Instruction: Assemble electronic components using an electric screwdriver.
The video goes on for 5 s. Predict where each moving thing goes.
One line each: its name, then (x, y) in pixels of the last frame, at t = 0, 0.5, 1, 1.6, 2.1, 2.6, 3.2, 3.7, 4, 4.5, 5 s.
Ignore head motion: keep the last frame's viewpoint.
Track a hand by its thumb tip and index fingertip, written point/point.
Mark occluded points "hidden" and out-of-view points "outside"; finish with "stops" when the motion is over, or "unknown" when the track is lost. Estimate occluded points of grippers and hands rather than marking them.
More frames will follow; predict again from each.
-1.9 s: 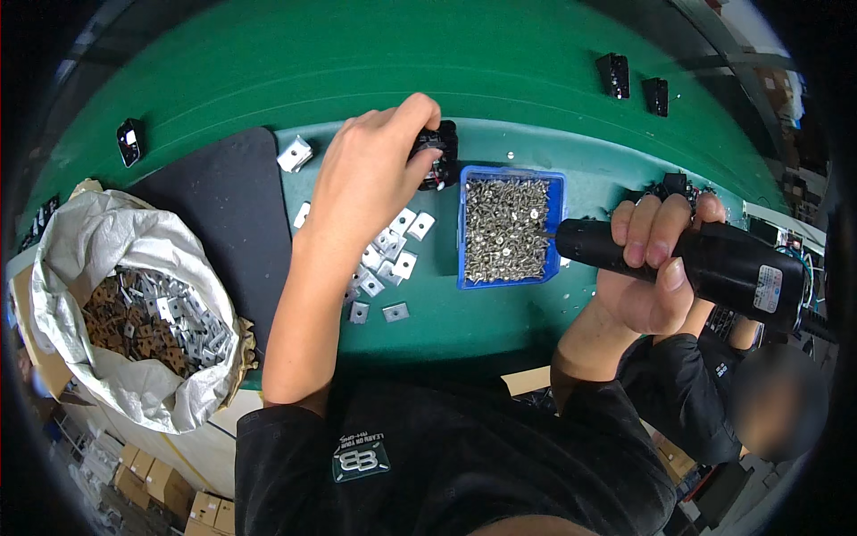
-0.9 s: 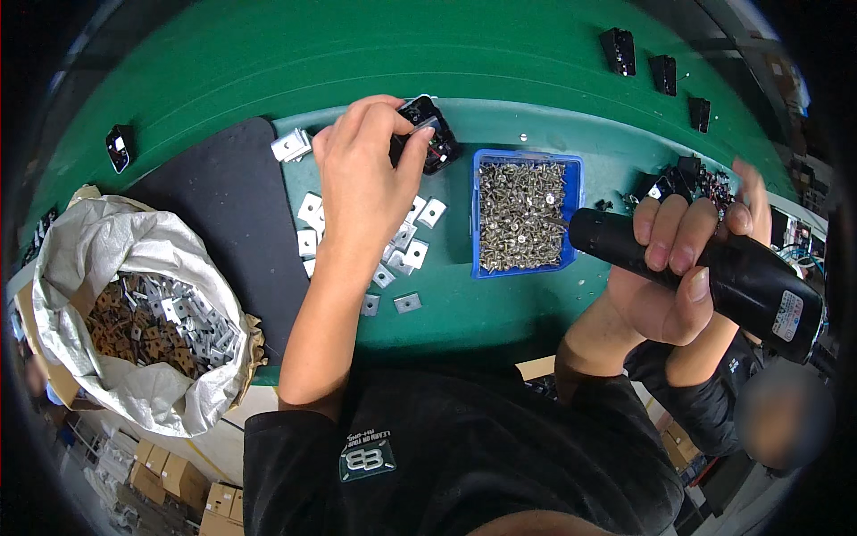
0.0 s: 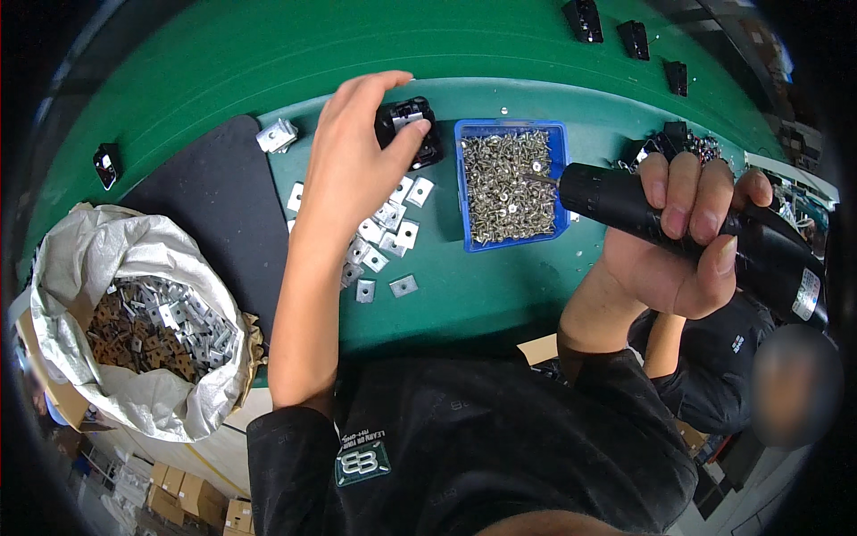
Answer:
black electric screwdriver: (703, 234) (707, 250) (705, 244) (684, 229) (667, 207) (581, 96) (552, 94) (541, 94) (696, 184) (659, 158) (666, 200)
black plastic housing: (411, 133) (417, 118) (417, 118) (417, 118) (417, 118) (425, 129) (420, 128) (417, 126) (436, 86) (372, 19) (372, 19)
square metal plate with hole: (407, 122) (414, 118) (414, 118) (414, 118) (414, 118) (427, 119) (425, 116) (420, 113) (404, 79) (371, 16) (371, 16)
small silver screw: hidden hidden (517, 178) (499, 196) (474, 171) (392, 117) hidden hidden hidden hidden hidden
left hand: (417, 121)/(408, 93) (519, 196)/(517, 180) (514, 192)/(503, 173) (498, 203)/(500, 177) (469, 195)/(464, 138) (425, 171)/(422, 82) (429, 167)/(426, 82) (427, 162)/(424, 81) (433, 116)/(439, 43) (355, 70)/(330, 21) (287, 140)/(277, 113)
right hand: (722, 260)/(772, 177) (733, 311)/(782, 232) (744, 318)/(793, 242) (731, 320)/(780, 207) (715, 289)/(763, 176) (563, 95)/(616, 7) (517, 92)/(588, 31) (477, 107)/(543, 33) (724, 211)/(776, 133) (610, 146)/(672, 89) (640, 216)/(713, 139)

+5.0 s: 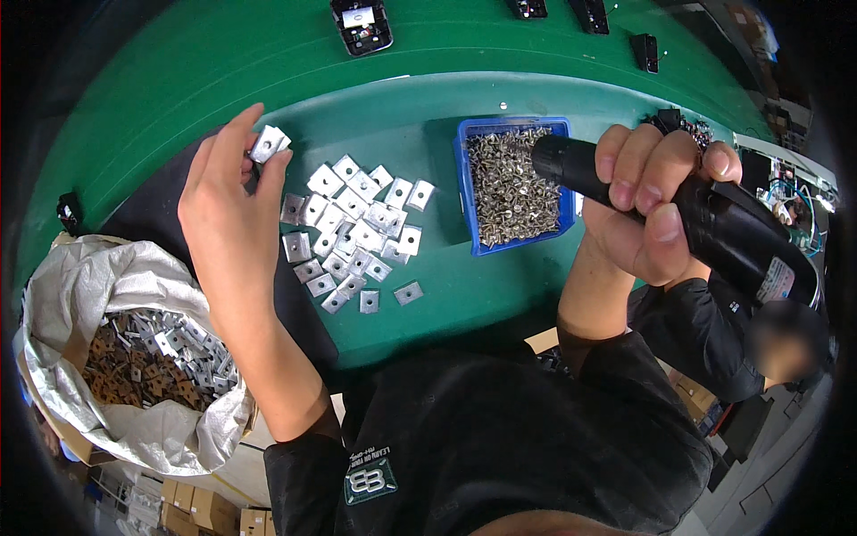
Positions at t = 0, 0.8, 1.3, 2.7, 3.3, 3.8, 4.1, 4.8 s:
black electric screwdriver: (683, 208) (706, 218) (704, 178) (690, 208) (664, 246) (638, 250) (634, 254) (598, 178)
black plastic housing: (529, 7) (529, 7) outside (406, 123) stops
square metal plate with hole: (269, 143) outside hidden (403, 118) stops
small silver screw: hidden hidden hidden hidden (436, 199) (415, 221) (408, 221) (387, 147)
left hand: (272, 151)/(259, 122) outside outside (494, 190)/(504, 166) (422, 207)/(429, 178) (389, 232)/(408, 198) (387, 230)/(426, 205) (391, 203)/(359, 109)
right hand: (659, 224)/(729, 148) (667, 254)/(718, 182) (649, 214)/(711, 144) (724, 282)/(774, 192) (750, 363)/(759, 298) (738, 384)/(756, 308) (695, 411)/(737, 348) (674, 272)/(747, 157)

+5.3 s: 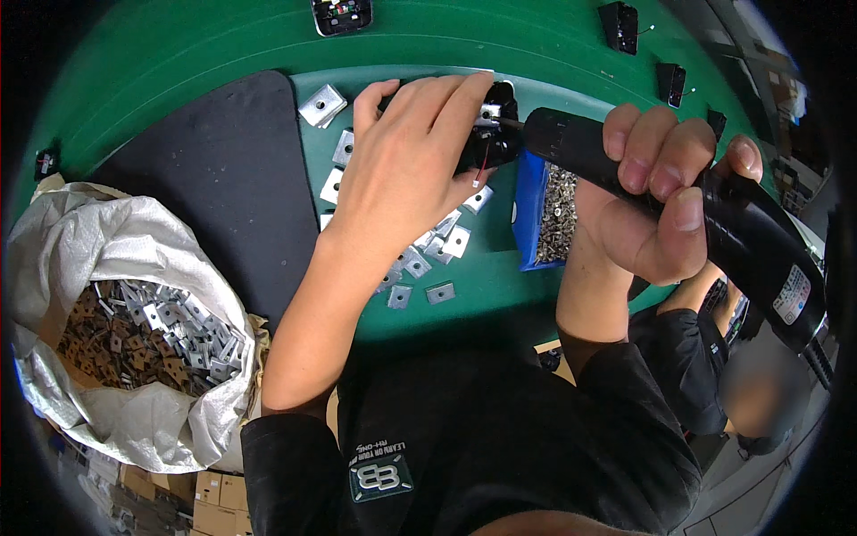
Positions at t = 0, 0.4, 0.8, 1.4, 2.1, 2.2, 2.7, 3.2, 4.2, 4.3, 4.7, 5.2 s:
black electric screwdriver: (690, 198) (674, 188) (650, 212) (740, 253) (725, 245) (725, 254) (717, 276) (738, 294) (738, 300) (738, 302) (731, 314) (694, 304)
black plastic housing: (491, 126) (484, 127) (480, 128) (491, 33) (451, 13) stops
black plastic housing: (619, 27) (619, 27) (619, 27) (619, 27) (619, 27) (619, 27) (619, 27) (619, 27) (557, 5) (558, 8) (557, 20) (508, 113)
square metal plate with hole: (487, 115) (482, 121) (482, 114) (471, 74) (448, 6) stops
square metal plate with hole: (321, 106) (321, 106) (321, 106) (321, 106) (321, 106) (321, 106) (319, 106) (624, 21) outside outside (573, 4) hidden
left hand: (473, 170)/(488, 80) (466, 165)/(486, 81) (464, 165)/(484, 81) (462, 29)/outside (329, 118)/(308, 76) (321, 124)/(302, 80) (316, 126)/(295, 95) (603, 17)/outside outside outside (552, 3)/outside (489, 107)/(486, 79)
right hand: (677, 218)/(750, 157) (659, 204)/(728, 150) (596, 250)/(683, 191) (723, 266)/(767, 178) (745, 296)/(796, 220) (743, 316)/(796, 248) (719, 361)/(774, 308) (710, 370)/(765, 325) (714, 368)/(761, 322) (714, 370)/(761, 322) (705, 381)/(754, 329) (700, 375)/(745, 312)

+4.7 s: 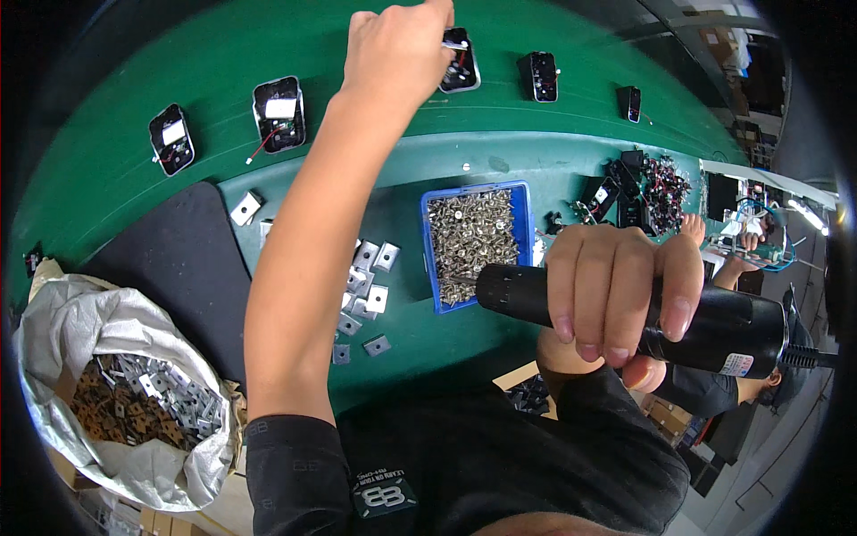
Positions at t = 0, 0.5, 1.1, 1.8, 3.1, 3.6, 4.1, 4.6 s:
black electric screwdriver: (640, 315) (603, 313) (590, 315) (602, 296) (614, 308) (614, 305) (622, 316) (625, 324)
black plastic housing: (458, 62) (412, 173) (377, 187) (385, 195) (393, 189) (399, 197) (402, 194) (395, 200)
square metal plate with hole: (454, 46) hidden hidden hidden (389, 188) (401, 188) (401, 184) (397, 192)
small silver screw: hidden hidden (402, 290) (416, 261) (431, 270) (431, 271) (429, 283) (430, 289)
left hand: (436, 50)/(432, 25) (392, 171)/(380, 146) (360, 192)/(348, 151) (385, 191)/(377, 157) (373, 196)/(374, 176) (392, 193)/(389, 160) (387, 189)/(383, 163) (391, 204)/(390, 164)
right hand: (627, 392)/(673, 324) (632, 383)/(673, 304) (592, 404)/(652, 331) (615, 390)/(664, 320) (618, 395)/(671, 335) (623, 400)/(677, 337) (633, 415)/(694, 350) (632, 418)/(694, 356)

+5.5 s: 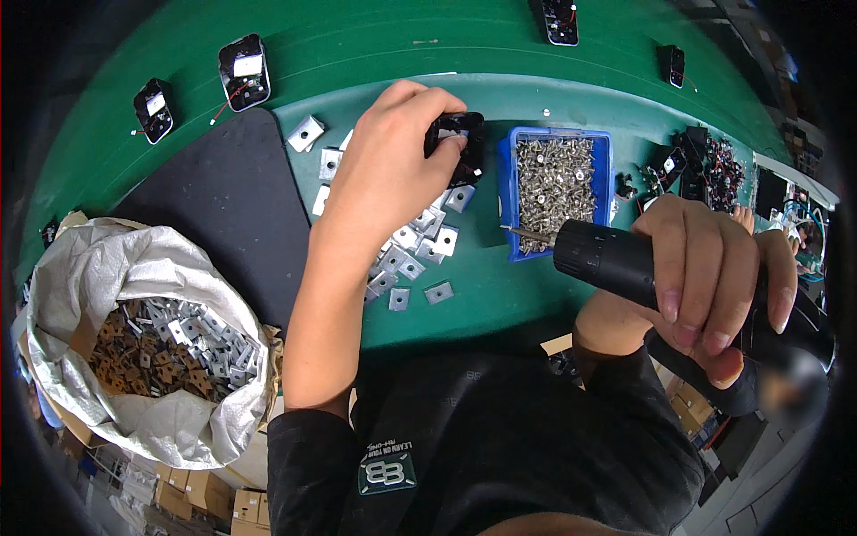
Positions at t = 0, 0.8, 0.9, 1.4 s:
black electric screwdriver: (703, 289) (670, 287) (663, 284) (663, 270)
small silver screw: (503, 226) (485, 236) (476, 239) (459, 236)
left hand: (455, 145)/(458, 110) (491, 251)/(495, 209) (490, 252)/(494, 211) (489, 250)/(480, 210)
right hand: (702, 396)/(769, 332) (697, 418)/(789, 335) (688, 412)/(786, 330) (714, 415)/(790, 312)

